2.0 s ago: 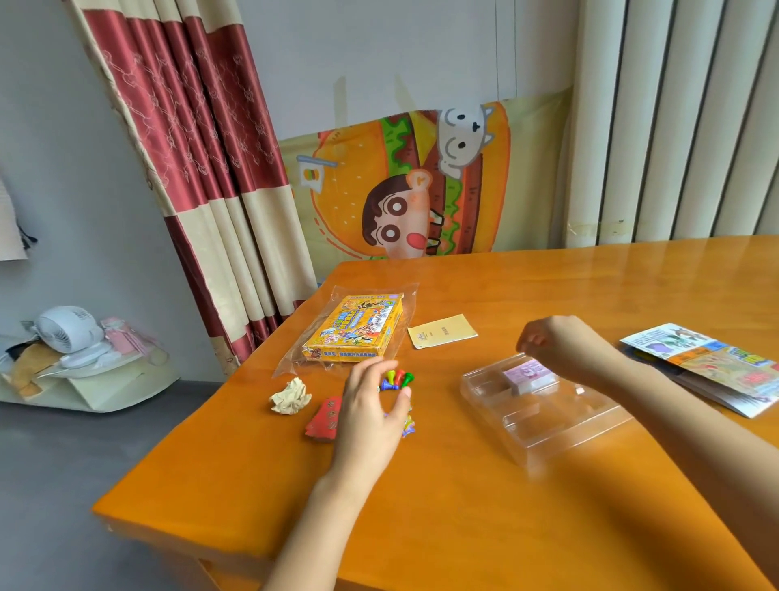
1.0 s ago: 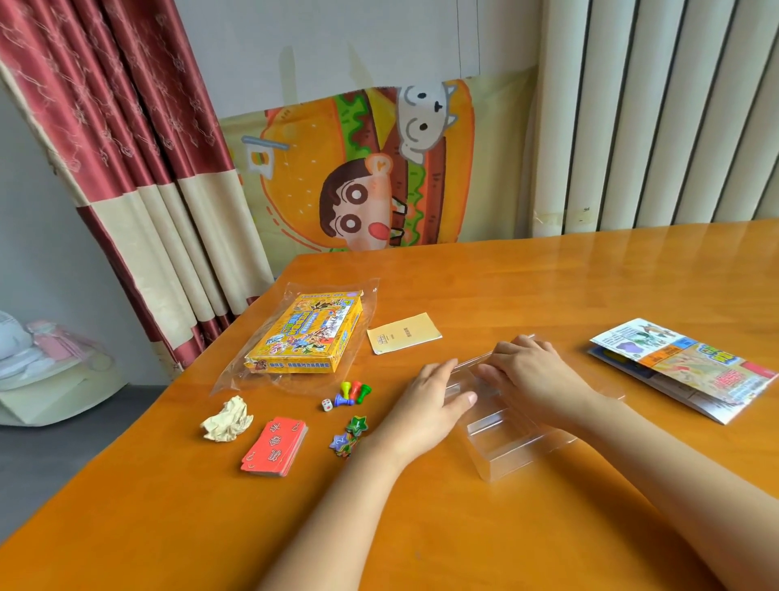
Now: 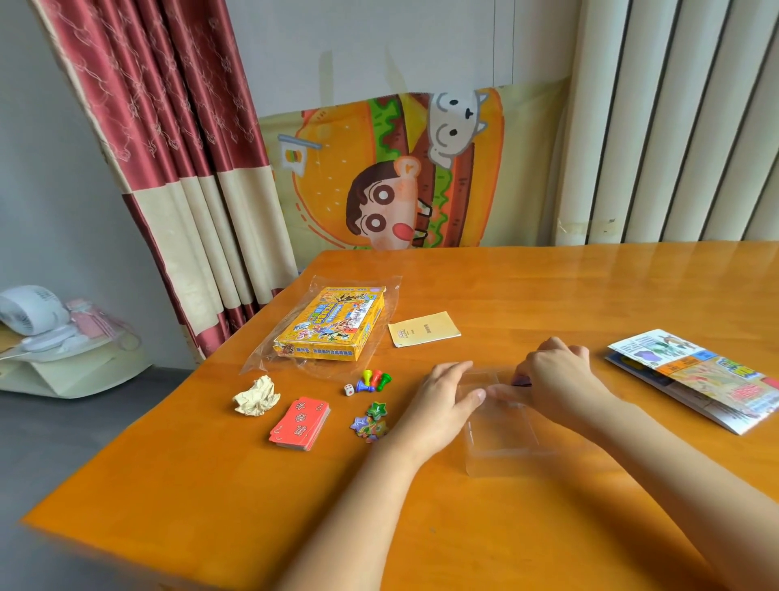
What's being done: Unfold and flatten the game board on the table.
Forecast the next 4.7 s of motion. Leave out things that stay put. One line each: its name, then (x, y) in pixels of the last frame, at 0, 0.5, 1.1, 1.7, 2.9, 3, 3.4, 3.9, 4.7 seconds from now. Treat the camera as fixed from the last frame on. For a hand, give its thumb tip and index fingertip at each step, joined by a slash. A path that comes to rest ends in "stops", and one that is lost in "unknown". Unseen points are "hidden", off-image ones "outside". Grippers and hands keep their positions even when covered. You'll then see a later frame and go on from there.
clear plastic tray: (531, 424) (536, 434) (542, 437) (561, 443) (592, 470) (571, 467) stops
stack of game banknotes: (521, 380) (523, 391) (523, 397) (535, 400) (580, 339) (572, 332) (501, 334) (484, 343) (487, 355)
left hand: (481, 388)/(471, 356) (460, 387)/(470, 362) (461, 390)/(466, 365) (463, 392)/(469, 367) (501, 406)/(508, 382) (507, 399)/(510, 380) (482, 364)/(483, 356) (474, 364)/(472, 338) (483, 367)/(480, 361)
right hand: (482, 389)/(516, 391) (483, 406)/(526, 400) (483, 407)/(525, 403) (498, 425)/(515, 397) (556, 344)/(551, 342) (553, 342)/(545, 337) (495, 356)/(481, 350) (479, 359)/(477, 352) (490, 361)/(489, 352)

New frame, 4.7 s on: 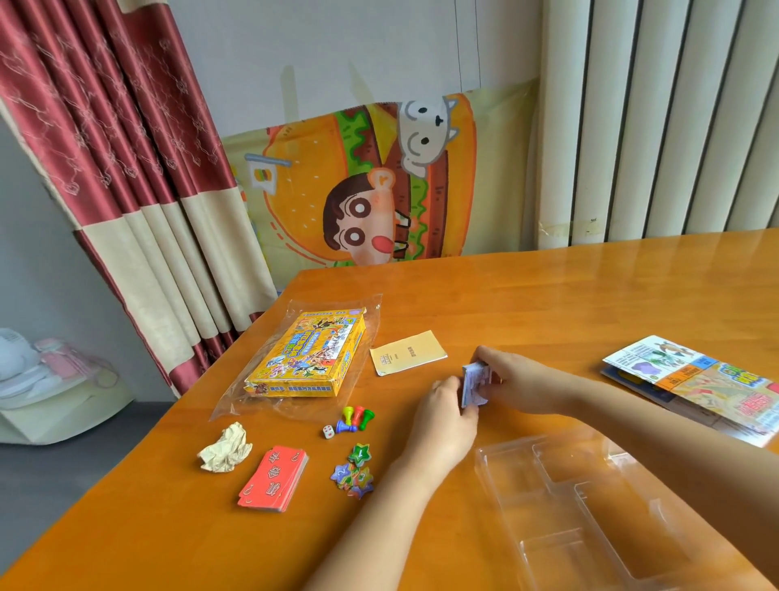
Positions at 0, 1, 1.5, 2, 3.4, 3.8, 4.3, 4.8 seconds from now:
stack of game banknotes: (475, 384) (377, 360) (382, 385) hidden (410, 396) stops
colorful paper game board: (697, 384) (697, 384) (697, 384) (697, 384) (681, 345) (642, 287) (545, 393) (608, 406)
left hand: (472, 395)/(469, 387) (351, 361)/(365, 357) (361, 376)/(368, 372) (420, 397)/(423, 389) (612, 345)/(545, 294) (618, 212)/(589, 240) (587, 182)/(542, 283) (618, 278)/(615, 302)
right hand: (480, 387)/(477, 377) (453, 391)/(455, 376) (454, 388)/(446, 362) (488, 388)/(469, 388) (768, 281)/outside (773, 226)/outside (622, 353)/(615, 260) (721, 278)/(729, 287)

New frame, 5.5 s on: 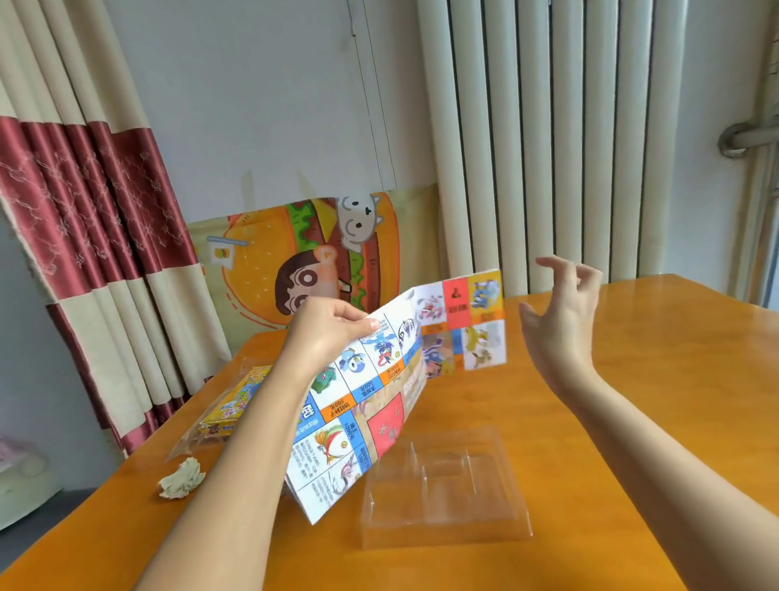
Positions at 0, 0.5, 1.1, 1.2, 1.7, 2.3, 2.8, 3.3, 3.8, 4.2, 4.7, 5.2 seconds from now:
colorful paper game board: (396, 372) (421, 324) (500, 211) (531, 182) (523, 366) (526, 374) (451, 322) (512, 360) (503, 366) (494, 344) (483, 336) (510, 372)
left hand: (379, 325)/(371, 326) (411, 313)/(381, 314) (376, 244)/(357, 263) (391, 220)/(385, 253) (467, 340)/(475, 350) (442, 372)/(451, 362) (477, 347)/(462, 329) (442, 349)/(455, 373) (449, 393)/(457, 387) (442, 394)/(451, 380) (420, 368)/(429, 356) (438, 329)/(451, 332)
right hand: (526, 306)/(540, 259) (463, 307)/(452, 283) (594, 211)/(569, 186) (615, 200)/(581, 179) (588, 395)/(556, 377) (586, 387)/(578, 384) (533, 328)/(532, 339) (620, 382)/(613, 359) (612, 380)/(600, 367) (603, 365)/(596, 356) (574, 384)/(574, 378) (552, 397)/(544, 370)

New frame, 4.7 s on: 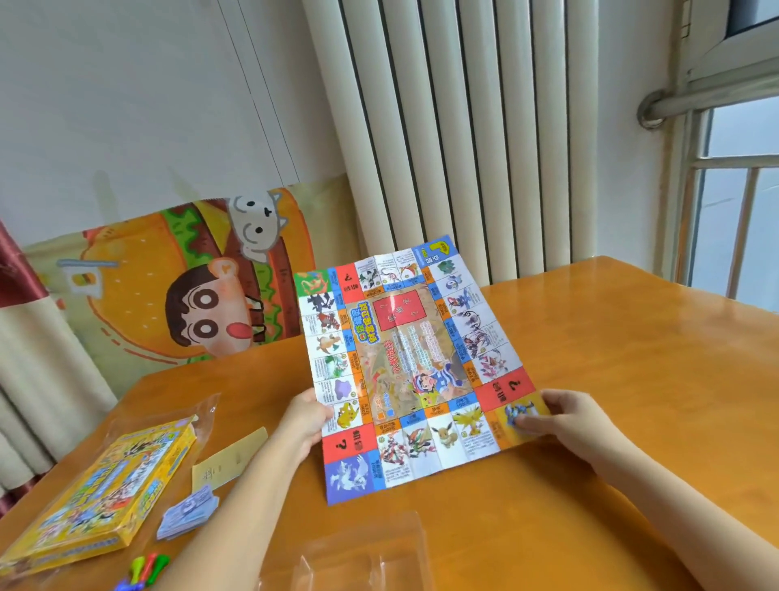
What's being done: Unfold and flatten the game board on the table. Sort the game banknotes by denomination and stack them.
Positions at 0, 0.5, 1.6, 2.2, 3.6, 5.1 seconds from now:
clear plastic tray: (347, 563) (347, 563) (347, 563) outside (109, 481) (102, 483)
stack of game banknotes: (187, 514) (187, 514) (187, 514) (187, 514) (187, 514) outside
colorful paper game board: (408, 359) (444, 399) (474, 418) stops
left hand: (329, 417)/(341, 397) (354, 358)/(368, 360) (360, 481)/(355, 451) outside/(290, 584) (44, 485)/(41, 485) outside
right hand: (513, 424)/(513, 415) (488, 448)/(477, 406) (462, 503)/(468, 474) (457, 507)/(484, 485) (208, 506)/(201, 473) outside

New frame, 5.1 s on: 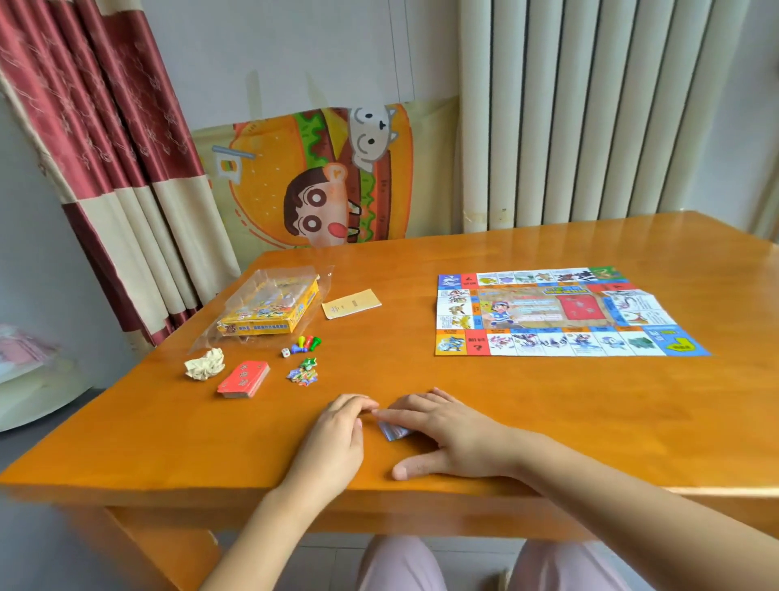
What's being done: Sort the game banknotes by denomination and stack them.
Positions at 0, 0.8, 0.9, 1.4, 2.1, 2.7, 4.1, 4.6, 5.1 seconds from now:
stack of game banknotes: (393, 426) (449, 486) (489, 429) (585, 313) (557, 296) (579, 312) (614, 293) (616, 302) (597, 306)
colorful paper game board: (554, 311) (554, 311) (554, 311) (538, 312) (481, 305) (500, 275) stops
purple game banknote: hidden hidden hidden hidden hidden hidden (668, 246) (666, 266) (688, 269)
left hand: (355, 410)/(376, 396) (400, 437)/(423, 426) (425, 412)/(447, 403) (502, 360)/(500, 338) (481, 322)/(476, 318) (574, 319)/(571, 319) (620, 301)/(630, 298) (624, 305)/(633, 305) (599, 305)/(609, 301)
right hand: (391, 463)/(369, 403) (456, 479)/(424, 466) (487, 429)/(466, 419) (585, 323)/(568, 304) (555, 303)/(543, 293) (603, 322)/(561, 270) (619, 299)/(622, 271) (624, 306)/(629, 307) (672, 302)/(672, 304)

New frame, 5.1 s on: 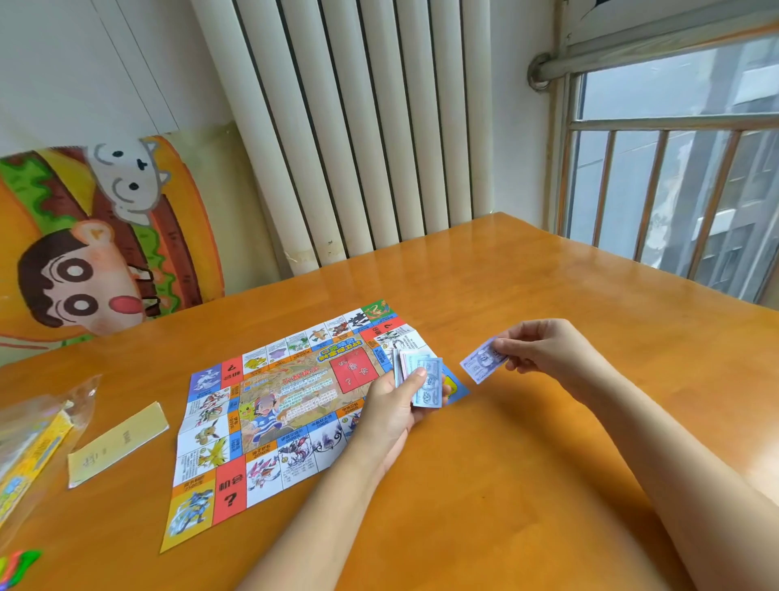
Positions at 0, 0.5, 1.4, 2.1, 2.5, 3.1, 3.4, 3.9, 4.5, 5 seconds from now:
stack of game banknotes: (420, 379) (410, 378) (404, 375) (393, 365) (430, 365) (444, 373) (482, 397) (525, 391) (508, 378) (500, 374)
purple game banknote: (484, 359) (500, 374) (488, 379) (472, 390) (492, 387) stops
blue game banknote: (426, 381) (414, 379) (408, 378) (397, 368) (444, 373) (481, 353) (508, 351) (586, 352) (569, 416) (566, 414)
left hand: (425, 370)/(433, 362) (415, 370)/(420, 363) (408, 372)/(413, 364) (397, 360)/(403, 354) (445, 361)/(445, 353) (447, 362)/(462, 370) (494, 390)/(495, 404) (538, 386)/(539, 398) (510, 370)/(528, 376) (505, 366)/(522, 370)
right hand: (495, 345)/(494, 348) (505, 358)/(507, 354) (492, 364)/(491, 361) (474, 400)/(461, 390) (462, 356)/(462, 358) (479, 351)/(481, 354) (505, 346)/(504, 351) (584, 353)/(586, 357) (568, 411)/(570, 391) (566, 384)/(567, 375)

